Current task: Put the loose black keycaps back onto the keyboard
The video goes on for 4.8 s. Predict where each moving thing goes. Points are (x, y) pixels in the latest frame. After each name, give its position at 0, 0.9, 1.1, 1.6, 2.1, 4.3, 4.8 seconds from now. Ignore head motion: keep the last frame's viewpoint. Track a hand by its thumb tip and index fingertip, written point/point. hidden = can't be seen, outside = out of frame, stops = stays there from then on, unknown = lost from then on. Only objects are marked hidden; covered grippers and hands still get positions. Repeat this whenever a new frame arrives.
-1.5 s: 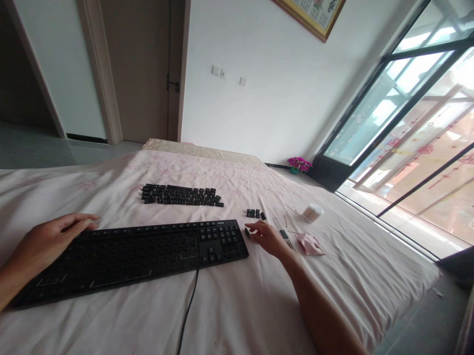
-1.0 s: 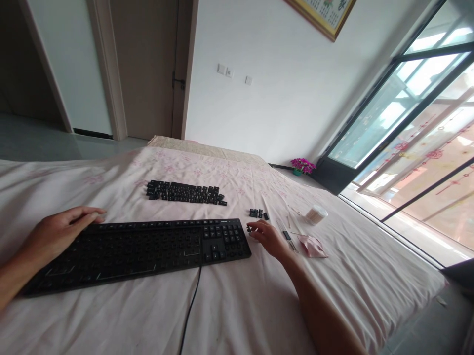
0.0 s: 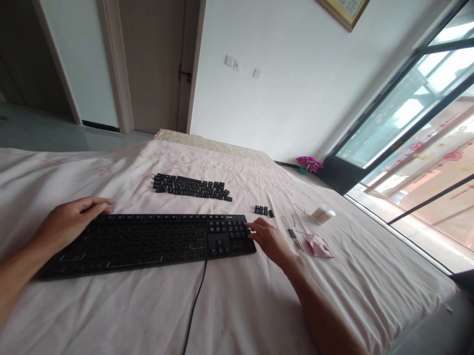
small black keycap: (257, 207) (257, 207) (257, 207) (257, 207) (257, 207) hidden (243, 205)
right hand: (251, 233)/(245, 225) (249, 234)/(244, 227) (248, 234)/(243, 229) (264, 245)/(244, 230) (264, 242)/(251, 226) (257, 207)/(257, 205) (244, 203)/(243, 201)

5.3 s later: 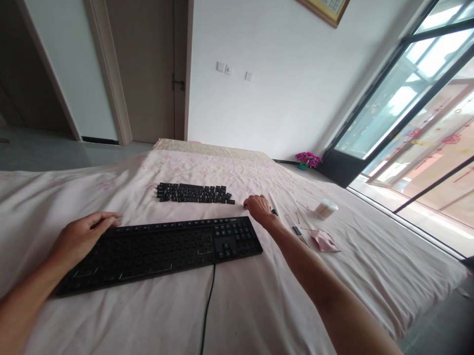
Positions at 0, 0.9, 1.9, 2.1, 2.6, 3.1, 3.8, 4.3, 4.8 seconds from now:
small black keycap: (245, 207) (239, 239) stops
small black keycap: (264, 208) (264, 208) (264, 208) (264, 208) hidden hidden hidden (254, 206) (246, 237)
right hand: (247, 206)/(245, 207) (240, 245)/(235, 241) (252, 251)/(236, 240) (254, 255)/(235, 242) (272, 216)/(262, 210) (268, 205)/(264, 204) (264, 206)/(264, 206) (255, 205)/(254, 205) (247, 241)/(244, 237)

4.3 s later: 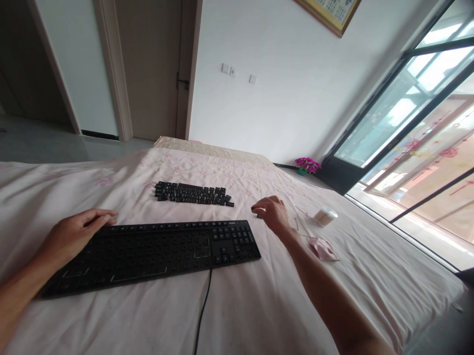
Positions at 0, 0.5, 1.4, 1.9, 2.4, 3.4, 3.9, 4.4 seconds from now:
small black keycap: (253, 210) (244, 242) stops
right hand: (255, 210)/(253, 209) (245, 246)/(242, 242) (243, 249)/(241, 248) (245, 251)/(243, 249) (253, 255)/(239, 247) (279, 211)/(274, 208) (270, 212)/(267, 211) (263, 211)/(261, 212)

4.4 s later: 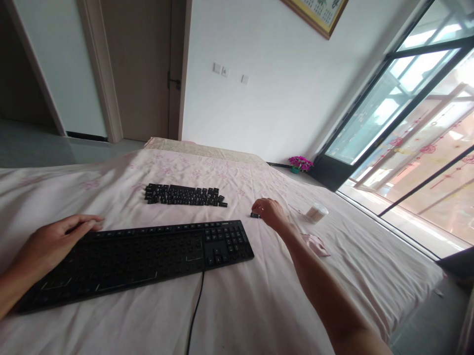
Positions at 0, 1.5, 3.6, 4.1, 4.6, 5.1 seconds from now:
small black keycap: (253, 210) (253, 235) (240, 240) stops
right hand: (256, 211)/(254, 211) (253, 235)/(250, 233) (267, 233)/(255, 226) (268, 219)/(264, 214) (269, 220)/(266, 215) (266, 225)/(262, 218)

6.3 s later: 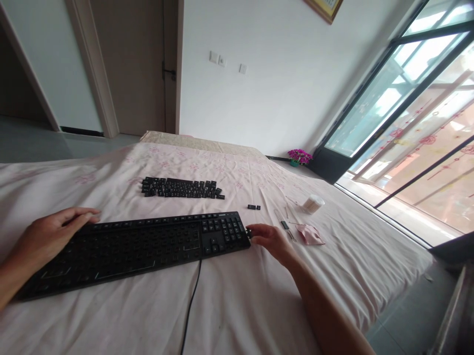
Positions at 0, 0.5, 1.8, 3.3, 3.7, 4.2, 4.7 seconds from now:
left hand: (92, 215)/(95, 214) (93, 216)/(97, 214) (92, 216)/(97, 214) (92, 216)/(98, 213) (92, 215)/(97, 213) (91, 213)/(98, 211) (95, 202)/(99, 200)
right hand: (250, 239)/(246, 227) (248, 243)/(243, 232) (245, 244)/(242, 239) (261, 255)/(242, 237) (258, 248)/(245, 232) (255, 249)/(245, 228) (259, 215)/(249, 206)

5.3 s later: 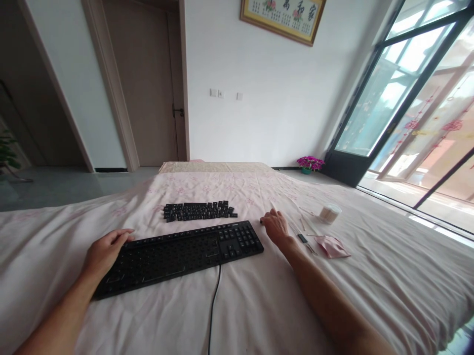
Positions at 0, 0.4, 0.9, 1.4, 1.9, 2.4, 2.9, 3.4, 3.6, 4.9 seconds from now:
small black keycap: hidden hidden hidden (273, 222) (273, 222) (255, 230) (250, 235) (242, 243) (242, 245) (253, 244)
right hand: (266, 222)/(262, 225) (264, 229)/(259, 226) (270, 223)/(266, 220) (276, 223)/(271, 219) (272, 222)/(270, 220) (257, 229)/(254, 227) (251, 236)/(248, 234) (245, 248)/(241, 242) (245, 249)/(240, 242) (256, 242)/(251, 240)

